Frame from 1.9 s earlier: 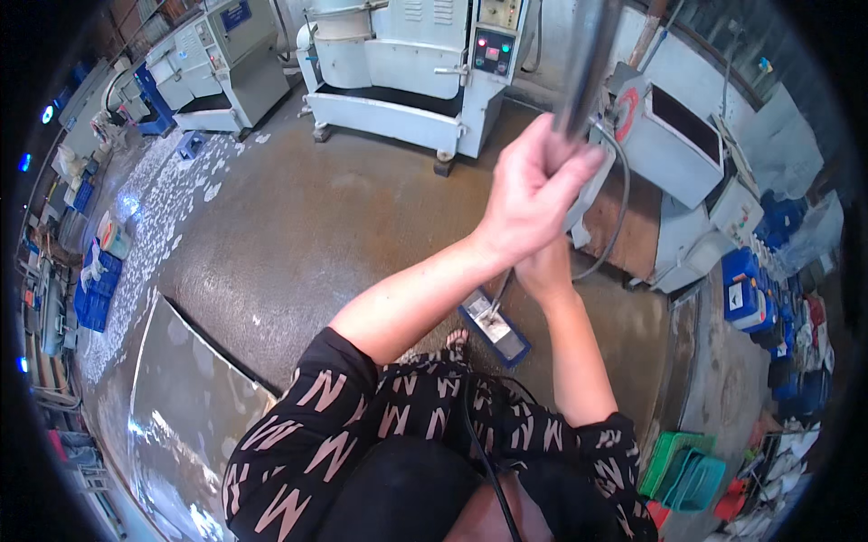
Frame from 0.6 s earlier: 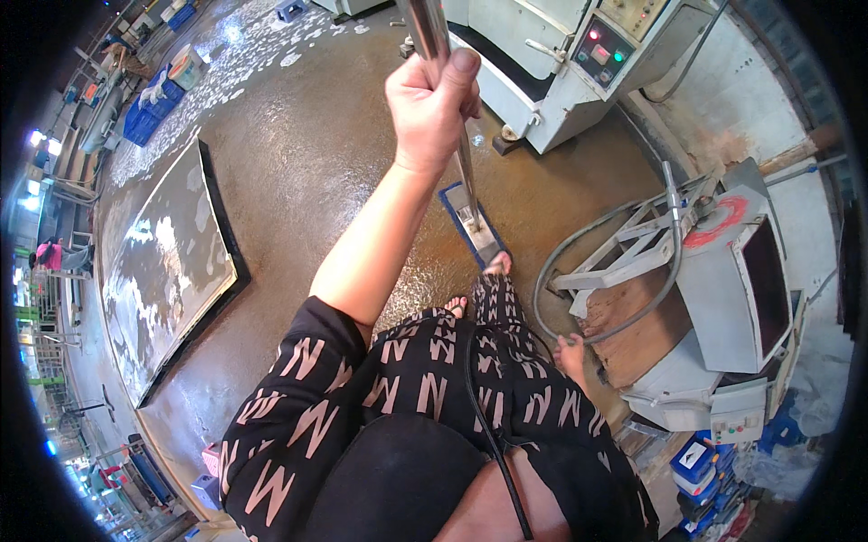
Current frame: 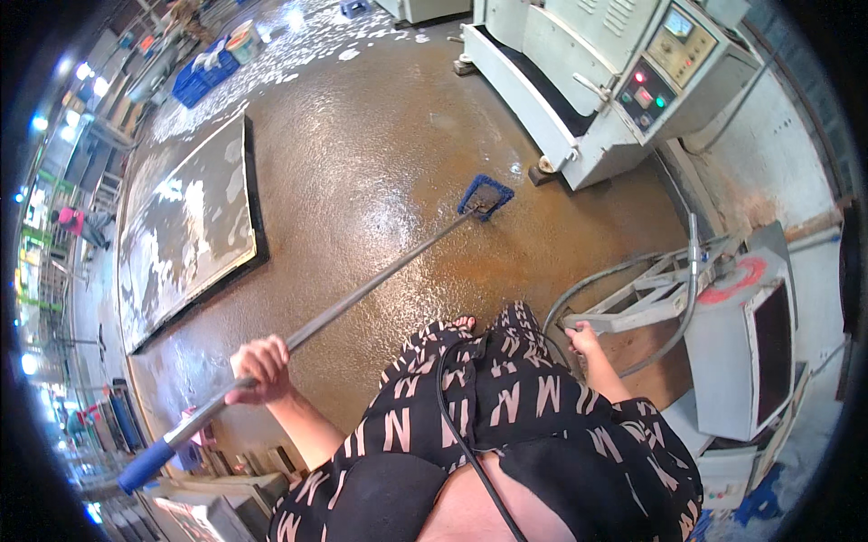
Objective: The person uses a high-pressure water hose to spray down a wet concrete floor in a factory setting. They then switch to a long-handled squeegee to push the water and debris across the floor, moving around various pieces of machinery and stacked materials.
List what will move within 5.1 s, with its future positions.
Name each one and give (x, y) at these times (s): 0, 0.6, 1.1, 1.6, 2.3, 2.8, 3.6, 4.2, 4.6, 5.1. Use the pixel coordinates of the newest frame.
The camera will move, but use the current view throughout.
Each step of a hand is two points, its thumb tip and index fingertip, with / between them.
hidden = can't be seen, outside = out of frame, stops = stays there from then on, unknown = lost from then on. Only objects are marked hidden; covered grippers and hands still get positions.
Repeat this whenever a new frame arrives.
flat mop with blue head and steel handle: (346, 304) (447, 421) (566, 414) (520, 407) (526, 393) (517, 392) (499, 402) (497, 400) stops
grey water hose with blue-valve nozzle: (693, 278) (732, 319) (740, 356) (691, 482) (602, 541) outside (573, 471) (579, 442) (571, 433) (579, 403)
left hand: (227, 407)/(261, 378) (420, 478)/(418, 475) (577, 458)/(567, 443) (574, 297)/(552, 268) (545, 321)/(534, 319) (559, 347)/(522, 316) (518, 366)/(499, 351) (514, 367)/(494, 342) stops
right hand: (567, 329)/(578, 324) (682, 300)/(697, 300) (664, 302)/(676, 297) (579, 344)/(585, 327) (553, 363)/(564, 347) (560, 369)/(571, 356) (554, 335)/(565, 324) (551, 327)/(564, 319) (547, 317)/(560, 311) (547, 310)/(560, 309)

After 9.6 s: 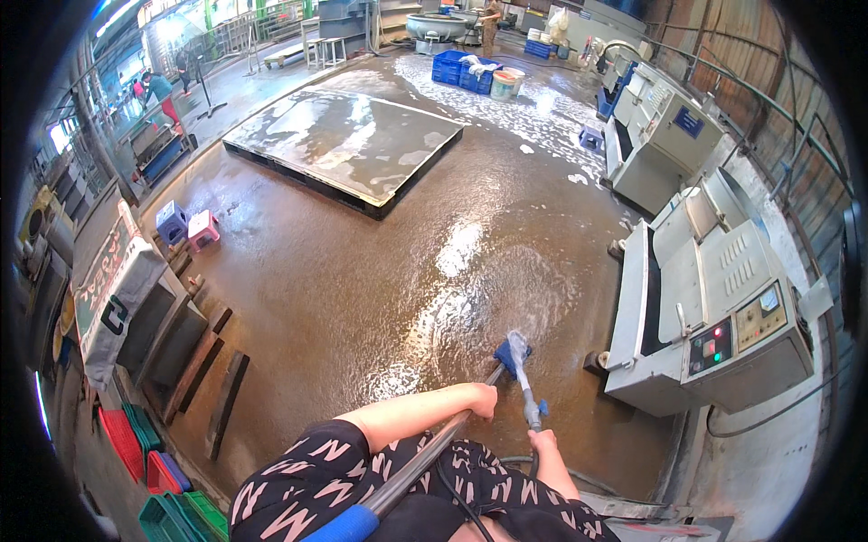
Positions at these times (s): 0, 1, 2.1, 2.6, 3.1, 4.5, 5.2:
flat mop with blue head and steel handle: (454, 425) (450, 431) (440, 438) (456, 450) (458, 424) (581, 291) (599, 277)
grey water hose with blue-valve nozzle: (534, 419) (536, 422) (534, 450) (523, 442) (524, 438) (658, 495) (663, 494)
left hand: (487, 424)/(492, 392) (492, 424)/(501, 395) (520, 435)/(520, 410) (541, 434)/(532, 404) (519, 418)/(541, 413) (580, 221)/(569, 244) (629, 182)/(622, 199)
right hand: (530, 433)/(536, 442) (529, 436)/(538, 444) (526, 463)/(534, 470) (516, 459)/(528, 464) (516, 451)/(526, 456) (648, 494)/(646, 502) (661, 491)/(660, 493)

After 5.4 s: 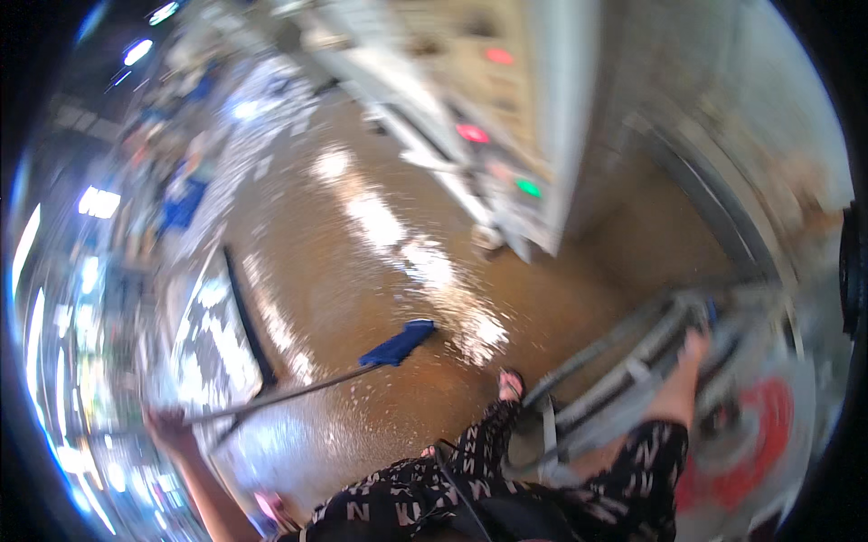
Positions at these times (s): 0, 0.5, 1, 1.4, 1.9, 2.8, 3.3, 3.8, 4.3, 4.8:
flat mop with blue head and steel handle: (258, 402) (216, 452) (183, 470) (152, 457) (150, 441) (126, 342) (112, 278) (124, 250) (131, 241) (134, 233)
grey water hose with blue-valve nozzle: (694, 322) (586, 364) hidden hidden hidden hidden hidden hidden hidden hidden
left hand: (147, 404)/(153, 394) (213, 430)/(229, 441) (171, 459)/(188, 466) (135, 453)/(150, 459) (135, 448)/(141, 444) (112, 354)/(115, 351) (97, 288)/(102, 285) (110, 258)/(114, 256) (118, 250)/(120, 249) (119, 241)/(120, 242)
right hand: (691, 331)/(700, 324) (593, 370)/(614, 358) (484, 318)/(490, 315) (452, 351)/(455, 351) (369, 259)/(376, 263) (258, 206)/(262, 206) (229, 185)/(235, 185) (223, 177)/(225, 178) (216, 173)/(220, 174) (194, 171)/(196, 170)

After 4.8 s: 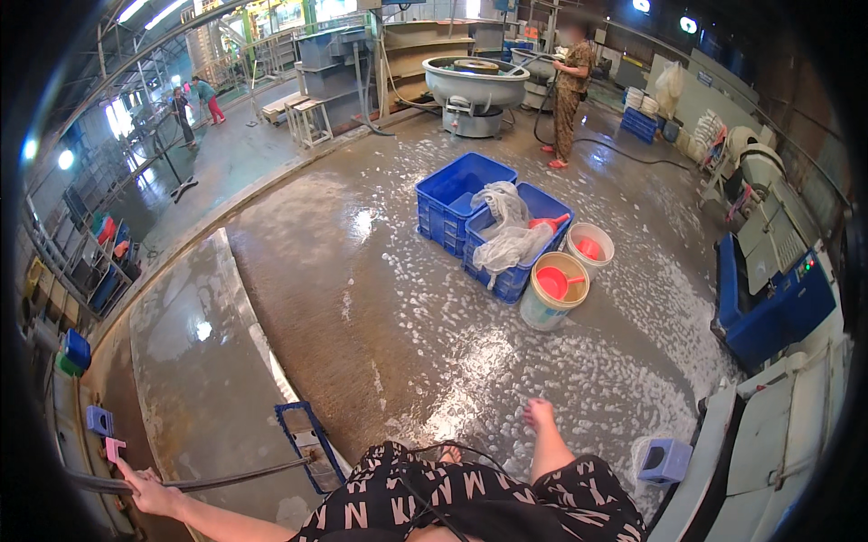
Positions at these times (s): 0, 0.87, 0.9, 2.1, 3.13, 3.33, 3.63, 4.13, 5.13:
flat mop with blue head and steel handle: (197, 485) (197, 321) (196, 317) (248, 183) (276, 149) (290, 132) (294, 124) (290, 108) (288, 106)
left hand: (120, 463)/(123, 458) (146, 289)/(146, 288) (147, 286)/(146, 284) (209, 152)/(203, 157) (226, 123)/(223, 124) (242, 102)/(240, 107) (251, 93)/(249, 99) (267, 82)/(264, 87) (266, 82)/(262, 87)
right hand: (528, 402)/(528, 401) (469, 320)/(469, 324) (462, 317)/(463, 321) (400, 217)/(406, 220) (432, 63)/(436, 59) (427, 59)/(431, 54) (429, 78)/(435, 74) (377, 162)/(379, 170) (406, 59)/(418, 56)

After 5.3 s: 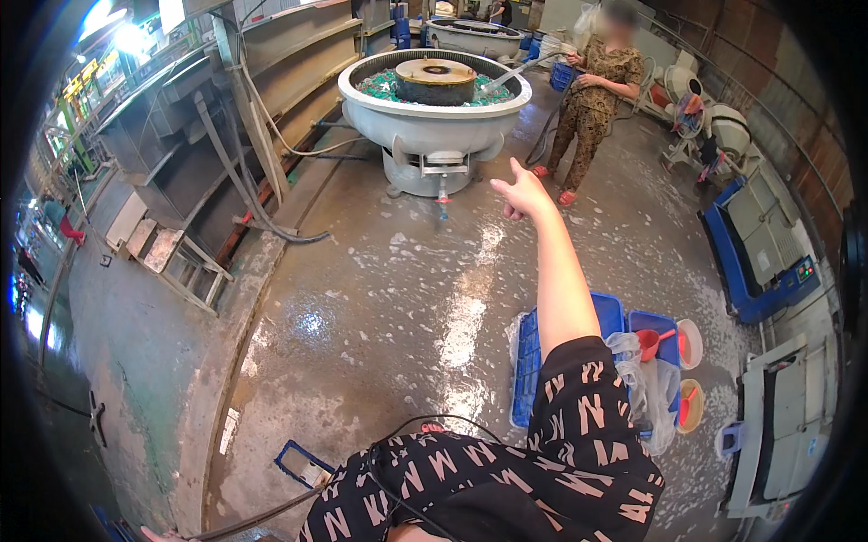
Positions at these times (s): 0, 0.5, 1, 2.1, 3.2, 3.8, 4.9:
flat mop with blue head and steel handle: (247, 522) (249, 534) outside outside (85, 469) hidden (46, 357)
left hand: (138, 527)/(147, 538) (153, 541)/(155, 541) unknown
right hand: (494, 184)/(517, 160) (475, 258)/(488, 238) (495, 413)/(498, 415) (339, 387)/(342, 385) (161, 341)/(164, 341) (141, 318)/(149, 318) (108, 312)/(113, 311)

